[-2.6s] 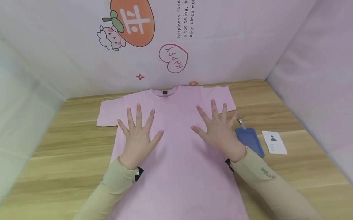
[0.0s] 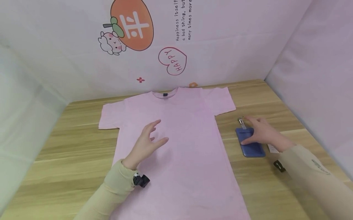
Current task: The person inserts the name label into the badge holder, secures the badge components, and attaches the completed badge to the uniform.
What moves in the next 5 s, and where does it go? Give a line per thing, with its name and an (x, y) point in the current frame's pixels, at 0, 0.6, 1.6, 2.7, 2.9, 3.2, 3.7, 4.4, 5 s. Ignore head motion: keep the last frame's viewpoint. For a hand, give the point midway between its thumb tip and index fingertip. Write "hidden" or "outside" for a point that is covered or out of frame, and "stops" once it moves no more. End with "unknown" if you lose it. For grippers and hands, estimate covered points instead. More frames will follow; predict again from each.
blue badge holder frame with clear window: (250, 142) (246, 142) (237, 141) (204, 127) (198, 126) (191, 126) (184, 128) (179, 132) (178, 138)
metal badge clip with clear strap: (242, 123) (236, 122) (228, 122) (206, 107) (200, 105) (194, 105) (188, 107) (185, 110) (188, 116)
left hand: (167, 129) (170, 130) (174, 126) (176, 124) (179, 124) (181, 123) (180, 122) (177, 124) (177, 130)
right hand: (246, 131) (243, 134) (241, 128) (217, 116) (211, 115) (204, 115) (198, 117) (200, 116) (203, 114)

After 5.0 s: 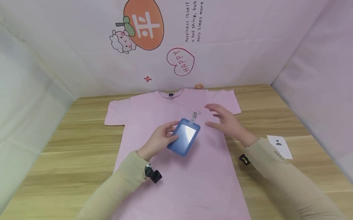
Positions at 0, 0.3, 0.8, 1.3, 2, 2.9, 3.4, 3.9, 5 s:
blue badge holder frame with clear window: (184, 137) (186, 141) (187, 144) (188, 142) (184, 129) (182, 127) (181, 143) (187, 148) (187, 153)
blue badge holder back plate: hidden hidden hidden hidden (184, 129) (182, 127) (181, 143) (187, 148) (187, 153)
metal badge clip with clear strap: (194, 116) (198, 120) (200, 126) (201, 125) (205, 123) (196, 124) (193, 126) (194, 123) (194, 127)
left hand: (183, 129) (185, 132) (187, 135) (187, 135) (165, 114) (180, 120) (192, 127) (195, 128) (197, 134)
right hand: (209, 115) (206, 120) (205, 125) (207, 122) (211, 123) (202, 125) (199, 123) (197, 119) (196, 123)

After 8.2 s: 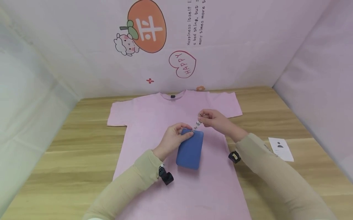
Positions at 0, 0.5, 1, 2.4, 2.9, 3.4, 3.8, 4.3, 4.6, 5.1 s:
blue badge holder frame with clear window: (190, 149) (190, 151) (190, 150) (174, 144) (175, 144) (176, 144) (178, 143) (182, 141) stops
blue badge holder back plate: (190, 149) (190, 151) (190, 150) (174, 144) (175, 144) (176, 144) (178, 143) (182, 141) stops
metal badge clip with clear strap: (198, 123) (198, 124) (200, 124) (210, 142) stops
left hand: (196, 131) (196, 132) (196, 133) (178, 128) (179, 128) (180, 128) (182, 127) (184, 125) stops
right hand: (202, 120) (202, 121) (204, 120) (213, 138) (211, 138) (213, 136) (212, 131) (208, 122) (202, 121) (195, 124)

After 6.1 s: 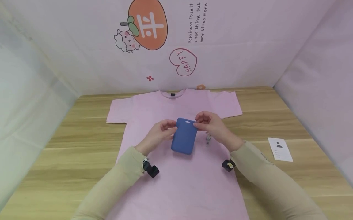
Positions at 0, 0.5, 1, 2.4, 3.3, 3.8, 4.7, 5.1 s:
left hand: (181, 126) (185, 131) (185, 131) (187, 133) (187, 135) stops

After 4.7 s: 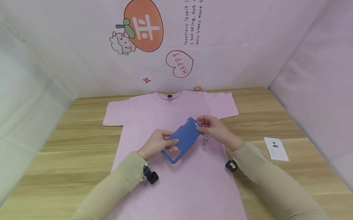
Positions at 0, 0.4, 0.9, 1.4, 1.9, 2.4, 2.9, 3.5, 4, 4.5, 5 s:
blue badge holder frame with clear window: (179, 143) (177, 143) (177, 143) (176, 144) (177, 144) (176, 144) (176, 145) (174, 146) (165, 134) (156, 132) (155, 134)
blue badge holder back plate: (186, 134) (186, 133) (186, 132) (186, 133) (186, 133) (187, 133) (188, 133) (193, 130) (198, 119) (194, 127) (191, 129)
left hand: (183, 139) (182, 139) (182, 139) (182, 141) (181, 141) (181, 142) (180, 142) (179, 141) (166, 128) (157, 127) (156, 129)
right hand: (200, 125) (201, 125) (201, 125) (201, 125) (202, 125) (202, 125) (203, 125) (208, 122) (214, 113) (205, 117) (200, 119)

